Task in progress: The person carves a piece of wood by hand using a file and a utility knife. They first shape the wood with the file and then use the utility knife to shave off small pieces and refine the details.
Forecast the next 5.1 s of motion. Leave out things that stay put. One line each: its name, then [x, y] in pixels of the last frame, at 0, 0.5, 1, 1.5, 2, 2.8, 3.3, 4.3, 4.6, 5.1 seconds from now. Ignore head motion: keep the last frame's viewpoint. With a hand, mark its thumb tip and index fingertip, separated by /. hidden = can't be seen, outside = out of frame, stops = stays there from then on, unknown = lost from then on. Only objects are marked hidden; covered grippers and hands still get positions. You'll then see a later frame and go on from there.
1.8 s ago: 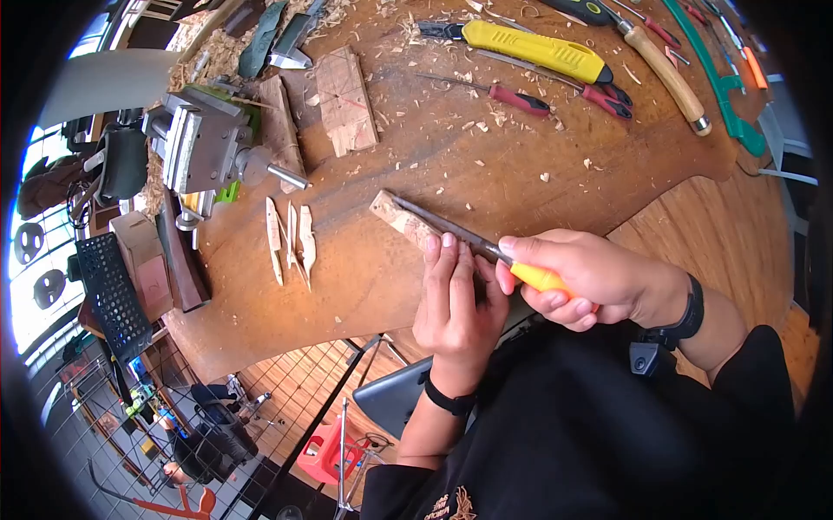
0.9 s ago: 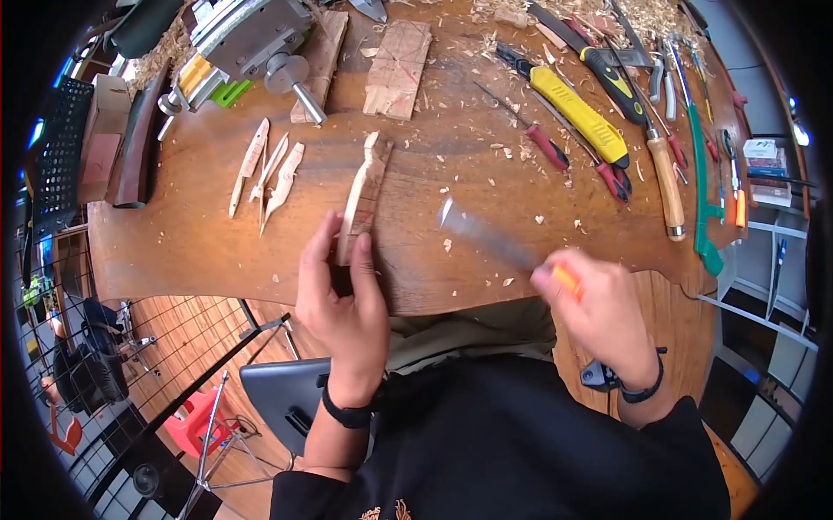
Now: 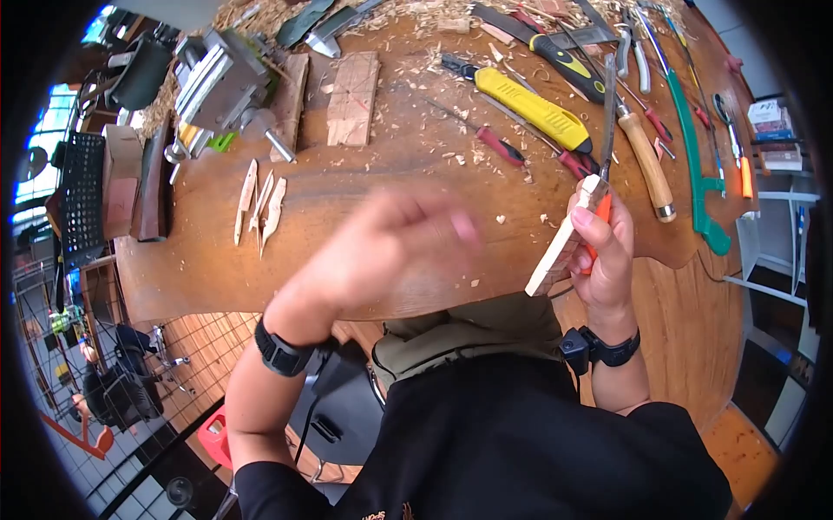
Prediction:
partly carved wood strip: [565, 239] [567, 246] [447, 255] [389, 225] [406, 239] [376, 189] [336, 221] [313, 242] [318, 243] [320, 243]
flat file with orange handle: [607, 159] [607, 164] [495, 175] [461, 182] [467, 183] [431, 178] [475, 182] [458, 181] [454, 184] [451, 185]
left hand: [463, 220]/[473, 211] [450, 162]/[450, 148] [449, 296]/[439, 258] [388, 260]/[373, 235] [403, 256]/[392, 251] [376, 256]/[368, 216] [371, 244]/[391, 263] [335, 276]/[348, 319] stops
right hand: [579, 204]/[575, 186] [581, 223]/[574, 196] [475, 225]/[479, 226] [455, 219]/[460, 229] [458, 222]/[471, 231] [412, 259]/[428, 233] [441, 255]/[463, 240] [445, 241]/[459, 238] stops

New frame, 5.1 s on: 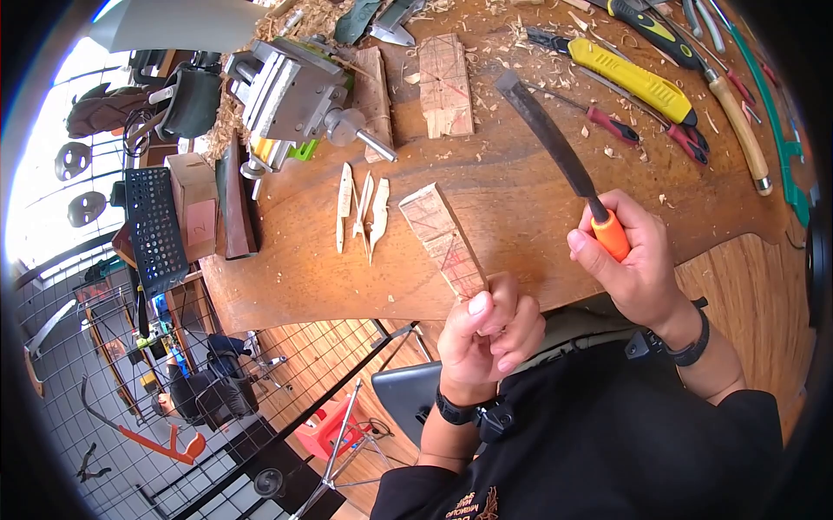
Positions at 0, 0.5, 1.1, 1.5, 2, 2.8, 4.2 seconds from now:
partly carved wood strip: [446, 248] [461, 241] [466, 218] [476, 210] [503, 203] [494, 201] [487, 197]
flat file with orange handle: [574, 172] [575, 172] [593, 173] [606, 185] [594, 191] [599, 232] [567, 224]
left hand: [468, 286]/[486, 329] [433, 269]/[485, 317] [504, 268]/[520, 234] [530, 265]/[523, 241] [541, 258]/[529, 250] [525, 259]/[497, 249] [514, 259]/[490, 244]
right hand: [574, 235]/[585, 232] [572, 233]/[583, 230] [588, 240]/[597, 235] [603, 250]/[610, 244] [602, 251]/[609, 247] [616, 280]/[624, 262] [586, 268]/[595, 243]

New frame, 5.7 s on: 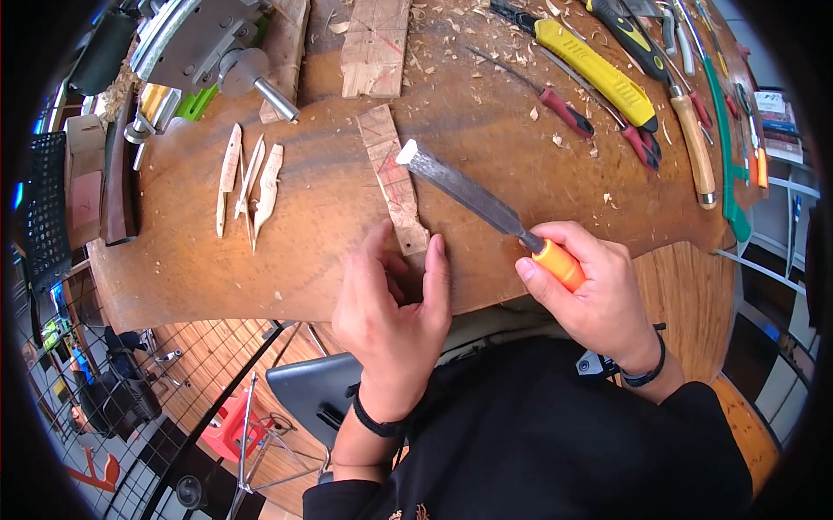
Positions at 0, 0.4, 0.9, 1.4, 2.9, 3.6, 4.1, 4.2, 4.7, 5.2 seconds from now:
partly carved wood strip: [393, 181] [404, 179] [401, 174] [399, 167] [397, 170] [387, 162] [418, 175] [417, 174] [409, 170] [427, 188]
flat file with orange handle: [500, 216] [511, 212] [494, 238] [484, 244] [473, 240] [485, 238] [504, 231] [514, 247] [499, 246] [507, 232]
left hand: [433, 245]/[392, 224] [445, 230]/[388, 200] [449, 216]/[380, 175] [437, 218]/[382, 168] [434, 220]/[379, 175] [429, 221]/[367, 178] [449, 239]/[392, 186] [450, 237]/[387, 180] [445, 238]/[377, 176] [454, 236]/[395, 178]
right hand: [520, 266]/[534, 235] [530, 266]/[535, 236] [517, 290]/[524, 263] [501, 293]/[517, 286] [488, 288]/[507, 292] [498, 272]/[505, 297] [510, 271]/[516, 291] [521, 294]/[528, 300] [502, 291]/[515, 287] [514, 265]/[512, 293]

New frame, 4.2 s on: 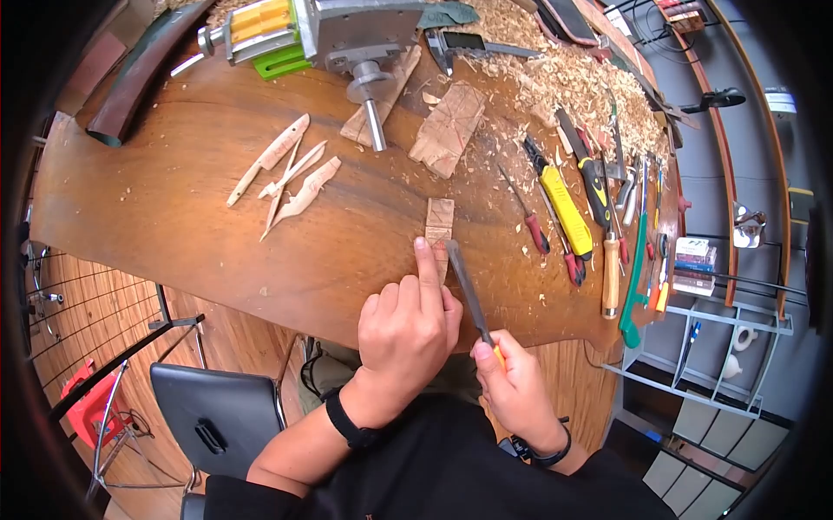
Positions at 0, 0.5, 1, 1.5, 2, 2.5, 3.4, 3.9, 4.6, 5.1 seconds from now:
partly carved wood strip: [439, 239] [431, 234] [439, 252] [434, 248] [440, 251] [439, 250] [443, 263] [440, 259] [448, 258] [446, 251]
flat file with orange handle: [476, 313] [469, 310] [482, 301] [469, 301] [493, 285] [471, 305] [482, 313] [476, 305] [489, 310] [471, 304]
left hand: [438, 293]/[422, 235] [433, 292]/[414, 229] [440, 293]/[426, 236] [438, 294]/[423, 234] [439, 295]/[427, 238] [441, 296]/[428, 237] [446, 301]/[435, 245] [446, 301]/[433, 244] [449, 298]/[435, 244] [445, 300]/[439, 240]
right hand: [478, 347]/[475, 355] [469, 341]/[473, 342] [485, 323]/[473, 345] [468, 335]/[480, 335] [511, 292]/[493, 325] [477, 336]/[471, 341] [491, 346]/[491, 350] [480, 334]/[491, 344] [496, 335]/[489, 359] [477, 336]/[481, 345]

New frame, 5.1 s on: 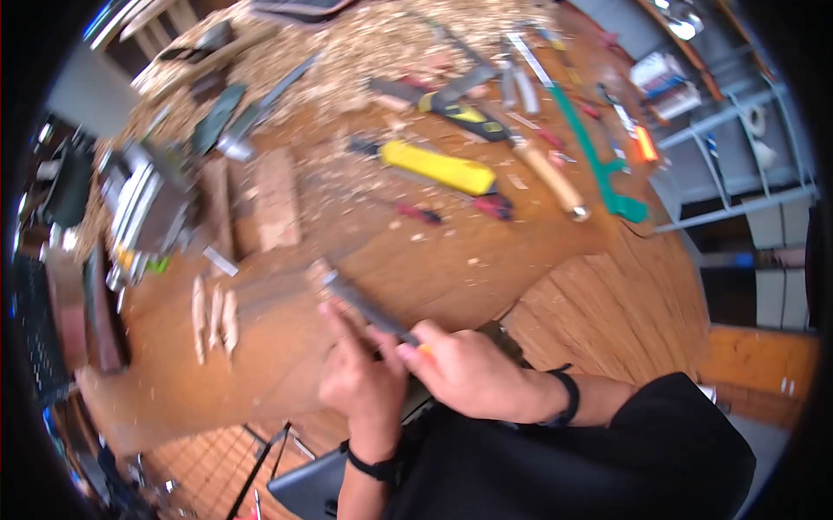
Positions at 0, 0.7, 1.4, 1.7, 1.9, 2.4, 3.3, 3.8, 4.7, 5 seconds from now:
partly carved wood strip: [338, 298] [343, 303] [351, 305] [351, 304] [352, 303] stops
flat file with orange handle: [388, 325] [413, 258] [406, 256] [402, 254] [400, 255] [405, 260] [408, 267] [409, 268] [392, 250] [381, 244]
left hand: [375, 331]/[318, 300] [365, 345]/[330, 304] [369, 333]/[333, 307] [375, 328]/[330, 304] [370, 327]/[329, 301] [372, 333]/[331, 307] [369, 334]/[334, 308] [369, 331]/[336, 309] [376, 326]/[341, 311] [373, 329]/[346, 319]
right hand: [406, 351]/[427, 350] [424, 298]/[435, 297] [432, 281]/[439, 252] [435, 279]/[442, 251] [434, 277]/[440, 251] [429, 282]/[433, 259] [423, 291]/[432, 271] [423, 290]/[432, 272] [417, 275]/[425, 250] [411, 266]/[417, 244]

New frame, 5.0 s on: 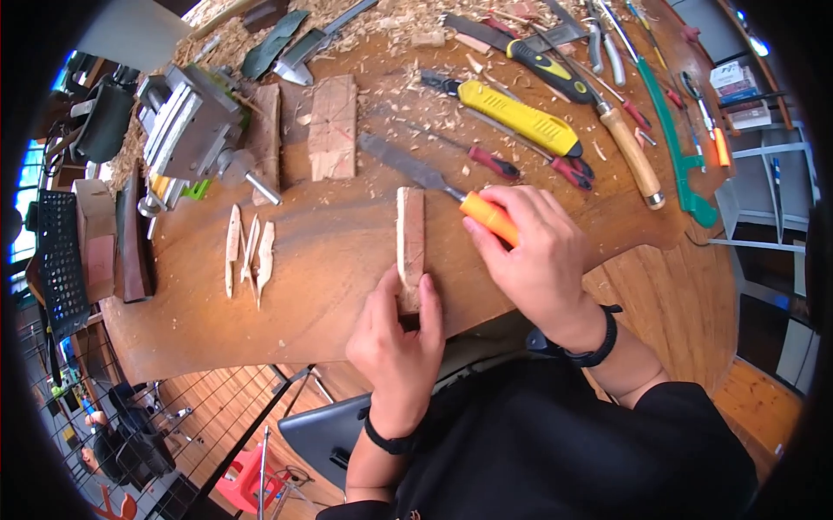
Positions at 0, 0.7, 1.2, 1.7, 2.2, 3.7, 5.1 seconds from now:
partly carved wood strip: [411, 247] [410, 246] [406, 245] [407, 244] [407, 245] [413, 257] [412, 266]
flat file with orange handle: [448, 190] [448, 190] [470, 126] [474, 133] stops
yellow utility knife: [510, 113] [510, 113] [510, 113] [504, 106] [520, 97] [476, 217] [478, 255]
left hand: [424, 283]/[396, 268] [420, 278]/[400, 285] [407, 276]/[394, 280] [415, 275]/[392, 273] [414, 274]/[393, 271] [425, 288]/[404, 277] [427, 290]/[405, 265]
right hand: [478, 220]/[490, 195] [502, 127]/[521, 97] [488, 168]/[500, 138] [509, 121]/[528, 100] [524, 111]/[539, 107] [452, 231]/[496, 230] [457, 273]/[502, 260]

